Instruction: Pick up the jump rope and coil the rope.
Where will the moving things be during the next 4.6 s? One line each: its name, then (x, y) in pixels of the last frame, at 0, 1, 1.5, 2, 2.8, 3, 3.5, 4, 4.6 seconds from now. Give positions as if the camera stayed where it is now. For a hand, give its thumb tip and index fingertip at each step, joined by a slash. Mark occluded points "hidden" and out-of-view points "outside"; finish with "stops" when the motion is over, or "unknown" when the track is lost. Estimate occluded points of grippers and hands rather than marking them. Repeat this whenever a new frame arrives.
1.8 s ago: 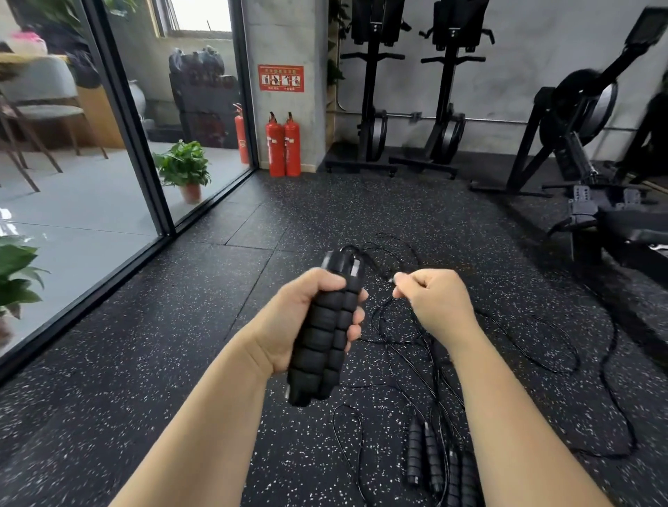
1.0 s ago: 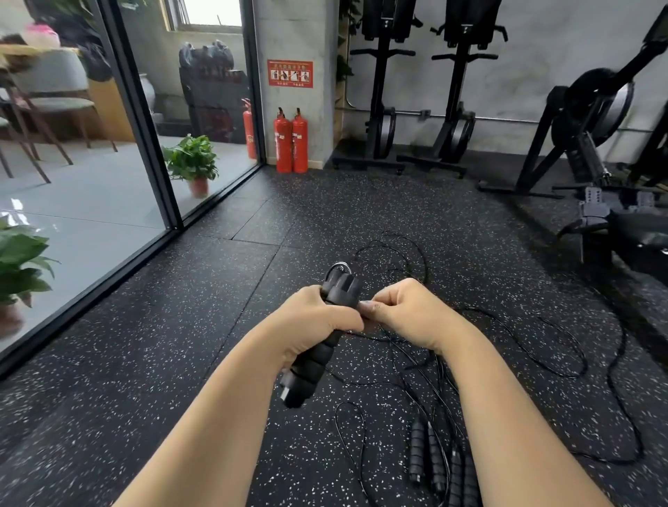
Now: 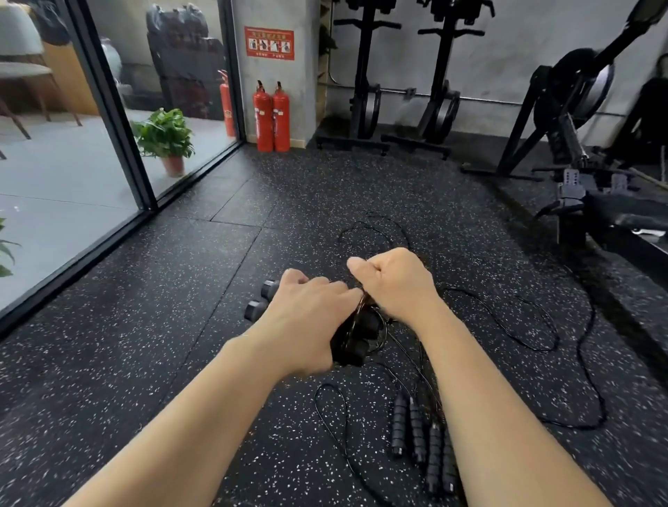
black jump rope with foam handles: (318, 322) (280, 282) (272, 291) (250, 287) (325, 325) (333, 328) (328, 312) (273, 303) (281, 285)
left hand: (347, 334)/(351, 312) (297, 297)/(278, 283) (305, 306)/(291, 281) (274, 294)/(257, 279) (326, 331)/(341, 307) (336, 341)/(344, 320) (338, 339)/(332, 308) (302, 305)/(285, 304) (296, 285)/(269, 281)
right hand: (351, 254)/(383, 288) (278, 285)/(289, 298) (297, 266)/(294, 284) (294, 281)/(313, 307) (328, 268)/(369, 294) (340, 266)/(376, 290) (336, 289)/(346, 299) (313, 290)/(328, 320) (299, 277)/(325, 308)

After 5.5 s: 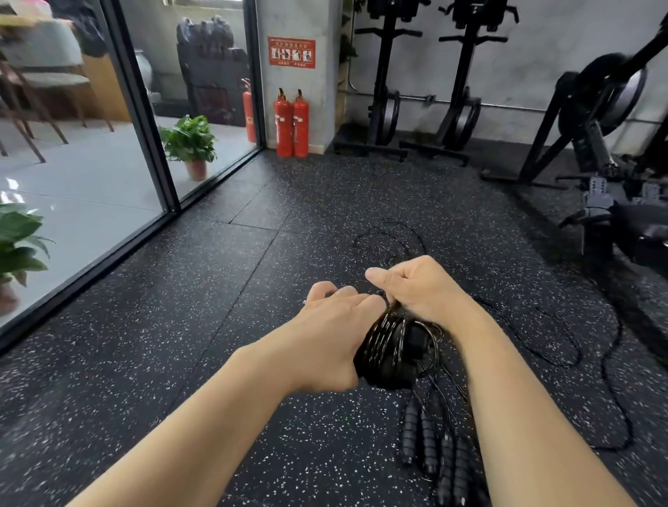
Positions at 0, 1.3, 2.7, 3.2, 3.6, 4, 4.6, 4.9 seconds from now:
black jump rope with foam handles: (371, 345) (310, 282) (383, 343) (394, 332) (367, 296) (309, 279) (316, 287) (357, 327)
left hand: (374, 350)/(369, 328) (322, 314)/(320, 263) (361, 344)/(391, 319) (388, 357)/(416, 294) (362, 327)/(377, 287) (320, 299)/(307, 298) (315, 309)/(291, 287) (336, 320)/(350, 305)
right hand: (364, 266)/(394, 300) (321, 271)/(326, 295) (387, 261)/(429, 302) (392, 284)/(417, 313) (385, 306)/(387, 320) (353, 287)/(377, 320) (337, 295)/(366, 315) (347, 288)/(381, 310)

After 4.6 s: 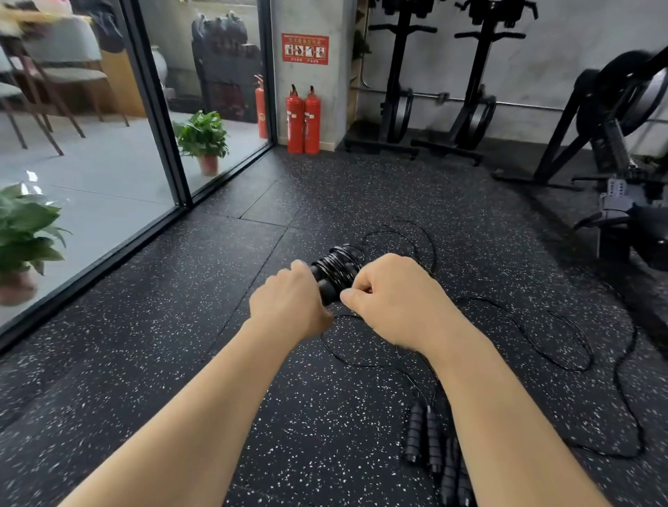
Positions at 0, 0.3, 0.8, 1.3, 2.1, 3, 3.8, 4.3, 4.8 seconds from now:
black jump rope with foam handles: (326, 282) (365, 322) (382, 332) (371, 284) (329, 276) (380, 327) (363, 276) (331, 264) (334, 283)
left hand: (324, 304)/(300, 281) (344, 316)/(358, 301) (370, 335)/(382, 315) (371, 328)/(374, 296) (319, 289)/(319, 251) (366, 348)/(393, 311) (369, 316)/(363, 284) (342, 293)/(328, 256) (329, 301)/(332, 260)
right hand: (347, 290)/(375, 311) (356, 283)/(390, 306) (389, 279)/(393, 314) (394, 287)/(400, 315) (350, 289)/(370, 307) (388, 274)/(429, 295) (387, 290)/(390, 310) (357, 321)/(363, 319) (338, 287)/(361, 314)

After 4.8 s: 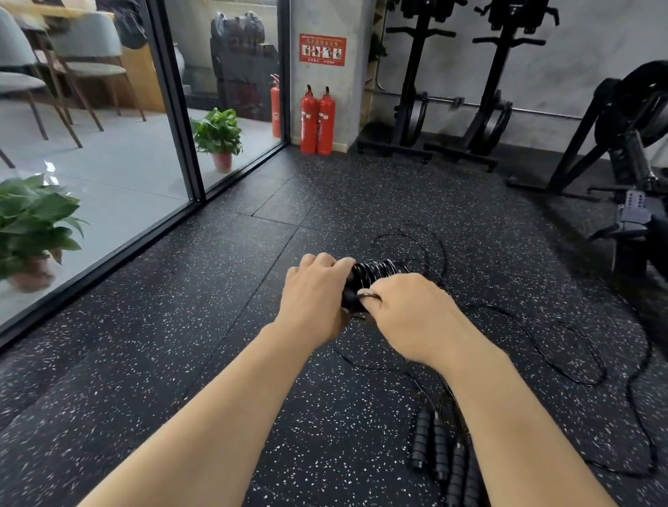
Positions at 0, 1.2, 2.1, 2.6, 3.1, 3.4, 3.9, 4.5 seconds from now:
black jump rope with foam handles: (355, 284) (376, 287) (383, 276) (398, 282) (404, 265) (368, 272) (361, 260) (358, 261)
left hand: (348, 302)/(351, 262) (399, 309)/(370, 296) (391, 288)/(368, 232) (399, 304)/(384, 219) (391, 288)/(367, 213) (380, 267)/(388, 278) (362, 252)/(375, 259) (353, 252)/(366, 269)
right hand: (360, 289)/(383, 317) (402, 270)/(411, 286) (365, 268)/(385, 276) (380, 253)/(409, 266) (394, 262)/(423, 275) (358, 274)/(392, 277) (382, 249)/(396, 231) (371, 264)/(373, 251)

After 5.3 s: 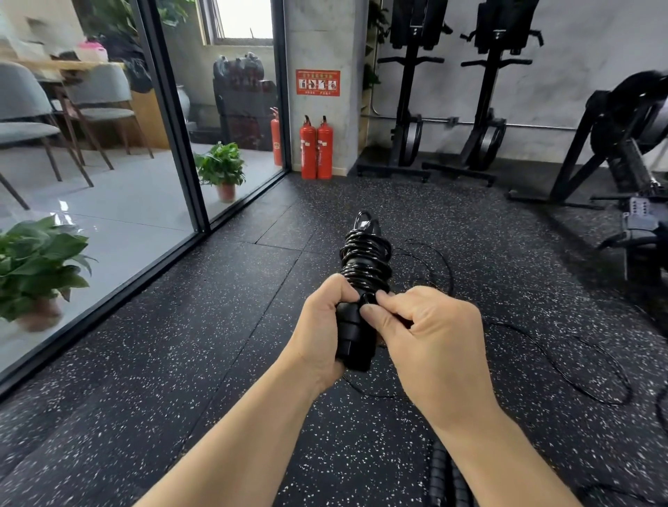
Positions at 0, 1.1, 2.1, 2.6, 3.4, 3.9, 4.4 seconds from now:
black jump rope with foam handles: (362, 291) (356, 292) (362, 307) (353, 305) (348, 310) (351, 309) (343, 305)
left hand: (363, 296)/(388, 296) (370, 296)/(384, 300) (374, 310)/(383, 325) (358, 287)/(367, 314) (358, 294)/(361, 319) (358, 302)/(370, 322) (347, 297)/(355, 314)
right hand: (369, 304)/(370, 310) (381, 309)/(371, 286) (375, 308)/(385, 315) (369, 304)/(383, 311) (359, 302)/(375, 312) (367, 305)/(381, 317) (356, 300)/(363, 301)

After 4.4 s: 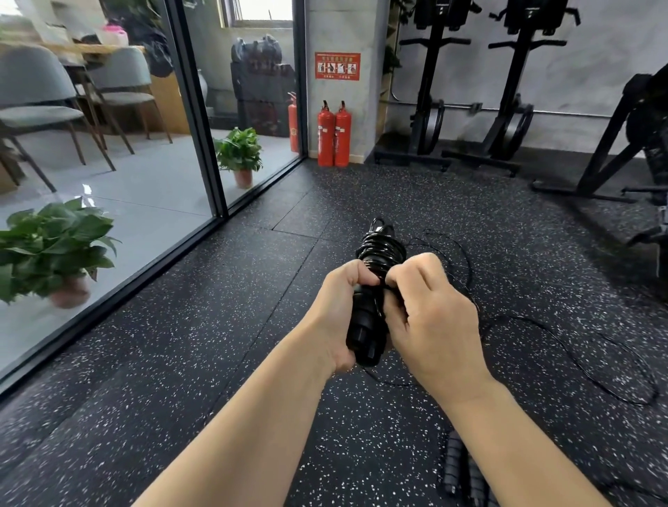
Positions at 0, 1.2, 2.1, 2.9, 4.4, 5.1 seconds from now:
black jump rope with foam handles: (374, 291) (379, 285) (377, 280) (378, 277) (395, 319) (391, 315)
left hand: (377, 283)/(386, 300) (383, 295)/(393, 302) (377, 267)/(400, 285) (378, 273)/(382, 292) (400, 313)/(411, 336) (390, 305)/(402, 332)
right hand: (389, 285)/(395, 287) (388, 301)/(388, 295) (380, 293)/(389, 287) (387, 283)/(397, 283) (412, 315)/(418, 314) (392, 315)/(402, 315)

